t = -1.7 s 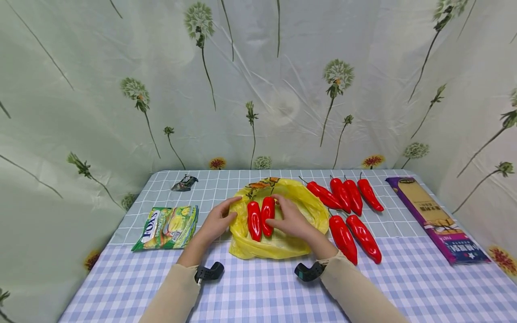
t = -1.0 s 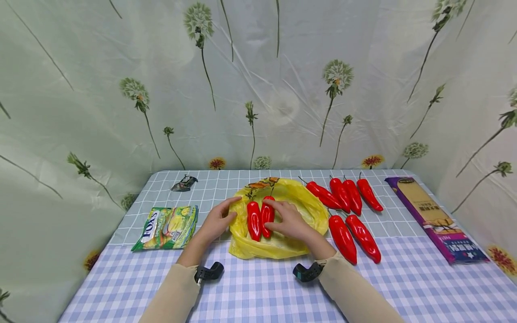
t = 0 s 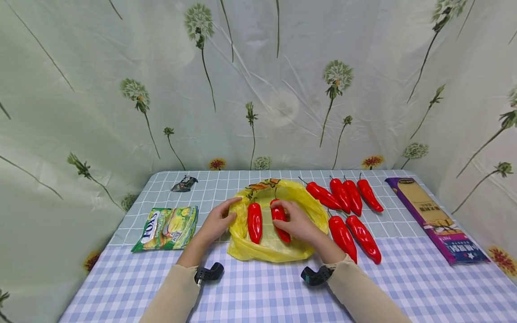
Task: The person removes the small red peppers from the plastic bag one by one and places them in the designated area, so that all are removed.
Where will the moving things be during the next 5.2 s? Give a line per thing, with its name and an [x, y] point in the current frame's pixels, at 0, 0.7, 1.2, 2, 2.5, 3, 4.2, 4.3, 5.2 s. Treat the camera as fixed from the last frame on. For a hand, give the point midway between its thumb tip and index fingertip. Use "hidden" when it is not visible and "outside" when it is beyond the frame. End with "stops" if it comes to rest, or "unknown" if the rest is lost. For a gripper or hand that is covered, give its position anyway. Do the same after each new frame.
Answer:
small red pepper: [279, 221] [287, 223] [298, 219] [318, 206] [334, 200] [344, 201] [372, 217] [373, 219] [373, 229]
right hand: [269, 216] [276, 219] [290, 213] [315, 197] [332, 191] [344, 191] [364, 205] [365, 208] [366, 222]

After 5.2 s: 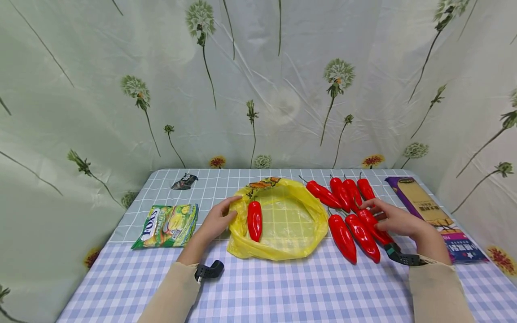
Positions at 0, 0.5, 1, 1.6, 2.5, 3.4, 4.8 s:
small red pepper: [375, 228] [377, 231] [385, 234] stops
right hand: [366, 221] [365, 222] [363, 218] [353, 203] [320, 200] [289, 208] [260, 212]

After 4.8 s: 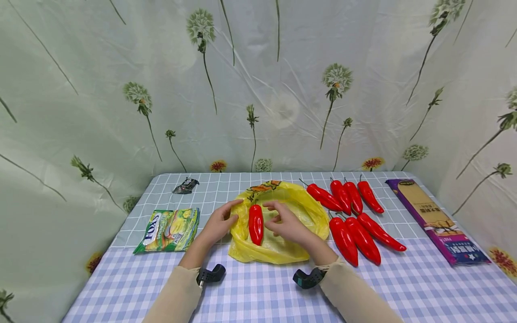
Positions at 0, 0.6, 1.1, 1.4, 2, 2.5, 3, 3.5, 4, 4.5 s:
small red pepper: [256, 224] [256, 224] [256, 224] [256, 224] [259, 224] [264, 226] [270, 225] [275, 218] [283, 212] [287, 209]
right hand: [261, 215] [255, 215] [252, 216] [252, 216] [251, 221] [256, 218] [261, 217] [268, 208] [275, 198] [281, 196]

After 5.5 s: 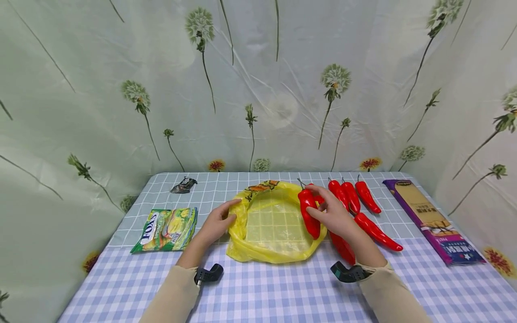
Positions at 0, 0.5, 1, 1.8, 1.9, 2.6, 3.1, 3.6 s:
small red pepper: [310, 214] [323, 206] [341, 200] [372, 206] [375, 207] [389, 223] [388, 228] [391, 232]
right hand: [303, 200] [317, 196] [336, 188] [365, 195] [368, 198] [381, 213] stops

